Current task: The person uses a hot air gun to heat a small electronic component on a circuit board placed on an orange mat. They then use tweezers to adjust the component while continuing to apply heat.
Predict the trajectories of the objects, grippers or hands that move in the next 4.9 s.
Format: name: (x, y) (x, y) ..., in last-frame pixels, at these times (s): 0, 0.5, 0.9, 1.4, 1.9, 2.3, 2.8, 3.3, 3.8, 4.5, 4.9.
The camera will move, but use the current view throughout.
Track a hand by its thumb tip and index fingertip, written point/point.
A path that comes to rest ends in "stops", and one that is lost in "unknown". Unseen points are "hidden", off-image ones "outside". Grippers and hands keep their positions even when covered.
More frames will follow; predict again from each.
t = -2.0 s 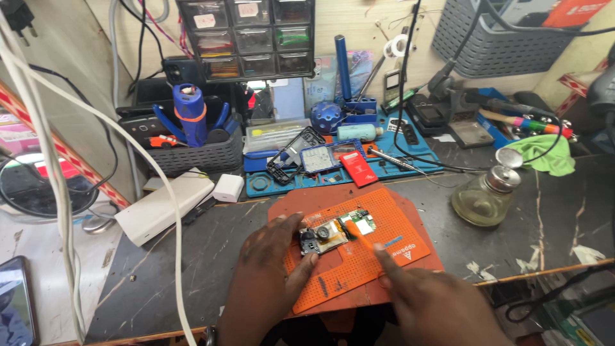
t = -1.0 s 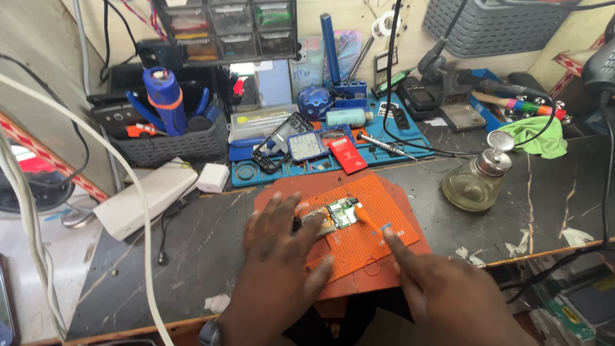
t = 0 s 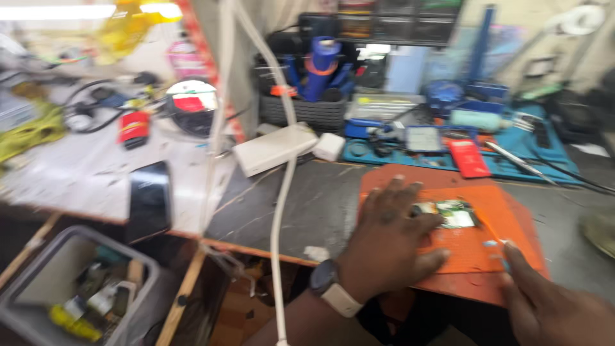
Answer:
orange and blue toothbrush: (500, 239) (498, 249) (498, 256) (493, 250) (497, 244) (489, 247) (493, 241) (503, 246) (504, 257) (515, 256) (510, 255)
phone circuit board: (442, 214) (453, 215) (465, 225) (462, 223) (463, 220) (456, 225) (458, 221) (466, 227) (466, 243) (474, 248) (466, 249)
left hand: (443, 257)/(438, 218) (446, 265)/(440, 229) (454, 270)/(452, 222) (457, 274)/(455, 230) (454, 267)/(450, 223) (451, 261)/(449, 224) stops
right hand: (509, 288)/(512, 250) (508, 296)/(513, 258) (505, 295)/(510, 255) (494, 300)/(502, 259) (500, 298)/(509, 255) (490, 297)/(498, 251) (503, 301)/(509, 256) (505, 293)/(506, 253) (513, 292)/(508, 252) (520, 298)/(516, 271) (518, 303)/(514, 268)

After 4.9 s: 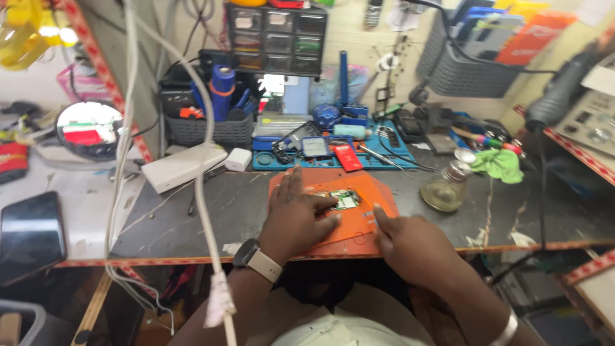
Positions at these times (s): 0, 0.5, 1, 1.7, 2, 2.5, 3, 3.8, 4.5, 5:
orange and blue toothbrush: (373, 206) (368, 201) (363, 201) (397, 195) (387, 191) (391, 171) (386, 168) (374, 182) (371, 205) (366, 211)
phone circuit board: (336, 200) (333, 194) (341, 196) (321, 190) (321, 190) (321, 190) (321, 190) (330, 172) (334, 181) (334, 183)
orange perforated mat: (340, 214) (340, 214) (340, 214) (334, 210) (332, 214) (331, 216) (328, 216) (334, 198) stops
red-brown base mat: (334, 216) (334, 216) (334, 216) (336, 213) (337, 216) (336, 217) (330, 217) (336, 200) stops
left hand: (338, 218)/(335, 197) (337, 218)/(332, 198) (341, 218)/(340, 197) (303, 179)/(291, 170) (287, 177)/(280, 170) (289, 169)/(289, 168) (287, 168)/(286, 165) (332, 190)/(318, 174) (331, 195)/(326, 183) (335, 196)/(327, 184)
right hand: (383, 235)/(378, 215) (375, 227)/(373, 204) (376, 230)/(366, 204) (390, 213)/(400, 195) (377, 214)/(393, 193) (381, 193)/(389, 196) (375, 190)/(381, 189) (379, 196)/(380, 176) (375, 224)/(374, 205) (371, 235)/(368, 209)

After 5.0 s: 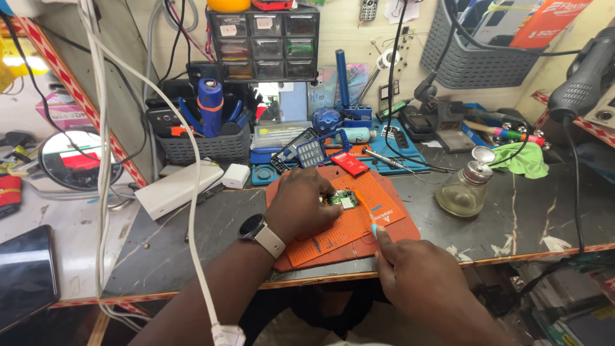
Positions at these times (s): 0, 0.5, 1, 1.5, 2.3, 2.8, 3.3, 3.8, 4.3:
orange and blue toothbrush: (373, 227) (365, 215) (368, 218) (382, 211) (490, 196) (453, 197) (359, 230) (352, 237) (356, 220)
phone circuit board: (337, 200) (332, 195) (332, 195) (338, 199) (336, 195) (332, 201) (329, 200) (324, 200) (324, 197)
left hand: (337, 209)/(328, 195) (336, 207)/(325, 194) (335, 208)/(324, 194) (338, 210)/(327, 197) (337, 209)/(327, 193) (322, 193)/(323, 182) (320, 198)/(324, 194) (314, 194)/(322, 192) (327, 218)/(324, 194)
right hand: (378, 255)/(375, 224) (375, 245)/(369, 221) (373, 245)/(370, 227) (398, 227)/(397, 213) (491, 231)/(494, 205) (466, 241)/(467, 204) (369, 262)/(360, 225) (364, 268)/(354, 234) (372, 254)/(369, 246)

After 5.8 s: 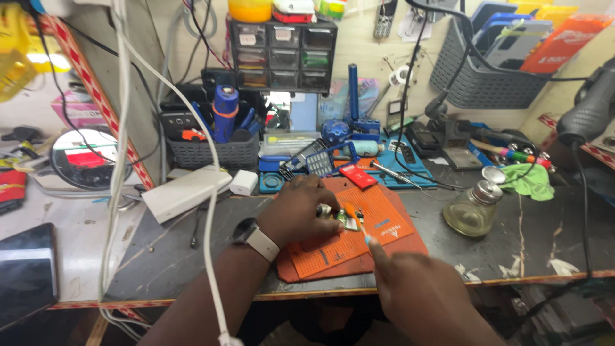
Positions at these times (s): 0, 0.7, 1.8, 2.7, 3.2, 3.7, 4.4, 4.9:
orange and blue toothbrush: (367, 237) (373, 240) (377, 238) (372, 247) (381, 238) (385, 234) (409, 211) (414, 215)
black power cord with plug: (476, 54) (476, 54) (476, 54) (476, 54) (476, 54) (476, 54) (476, 54) (463, 15)
left hand: (341, 230)/(336, 210) (342, 230)/(331, 212) (349, 236)/(337, 210) (348, 245)/(339, 210) (347, 247)/(339, 211) (348, 245)/(340, 210) (347, 242)/(339, 212) (349, 224)/(334, 204)
right hand: (383, 277)/(371, 241) (386, 280)/(377, 244) (396, 282)/(386, 246) (390, 293)/(381, 253) (394, 283)/(383, 244) (397, 275)/(388, 243) (411, 237)/(422, 215) (474, 71)/(487, 52)

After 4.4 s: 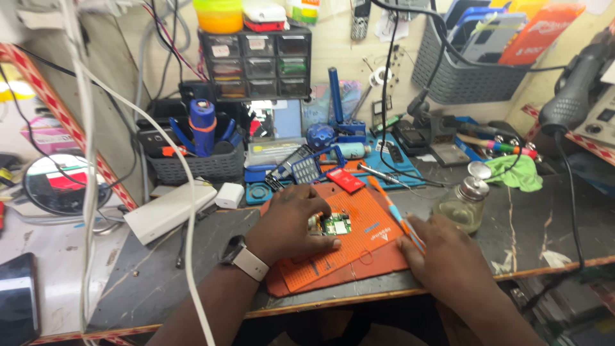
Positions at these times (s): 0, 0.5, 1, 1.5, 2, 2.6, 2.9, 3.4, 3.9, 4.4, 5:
phone circuit board: (328, 225) (327, 227) (327, 225) (328, 225) (312, 230) stops
black power cord with plug: (447, 51) (430, 15) outside outside (322, 4) (340, 15) outside outside outside outside outside
left hand: (336, 250)/(327, 220) (336, 232)/(320, 213) (337, 234)/(318, 216) (339, 229)/(321, 211) (271, 161)/(290, 162) (193, 157)/(237, 143) (207, 154)/(240, 148) (217, 152)/(256, 165) (224, 154)/(264, 163) (238, 154)/(265, 160) (233, 153)/(263, 161)
right hand: (400, 240)/(409, 216) (446, 70)/(457, 51) outside outside (324, 122)/(342, 86) (244, 181)/(230, 159) (169, 87)/(172, 59) (114, 29)/(118, 23) (115, 38)/(115, 29) (117, 32)/(110, 28) (141, 60)/(134, 42)

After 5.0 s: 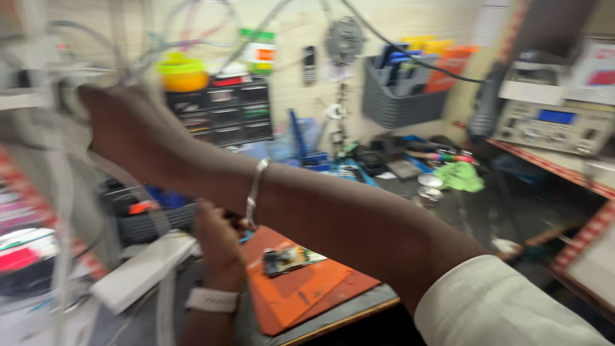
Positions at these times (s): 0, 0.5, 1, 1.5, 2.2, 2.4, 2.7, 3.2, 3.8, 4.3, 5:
dark gray hot air gun: (486, 106) (486, 106) (486, 106) (486, 106) (482, 101) (488, 96) (544, 78) (472, 139) (442, 241) (466, 238) (323, 127)
left hand: (198, 199)/(230, 201) (217, 196)/(235, 201) (219, 194)/(234, 200) (230, 194)/(242, 202) (234, 198)/(247, 206) (234, 199)/(247, 207) (236, 201)/(247, 208) (247, 200)/(234, 197) (377, 253)/(367, 214) (426, 274)/(394, 235) (252, 179)/(245, 204)
right hand: (98, 124)/(89, 109) (490, 143)/(497, 121) (523, 169)/(548, 137) (545, 165)/(579, 132) (476, 131)/(476, 103) (485, 118)/(485, 87) (525, 113)/(556, 79) (460, 233)/(464, 179) (493, 243)/(457, 183) (444, 255)/(413, 224) (312, 156)/(310, 162)

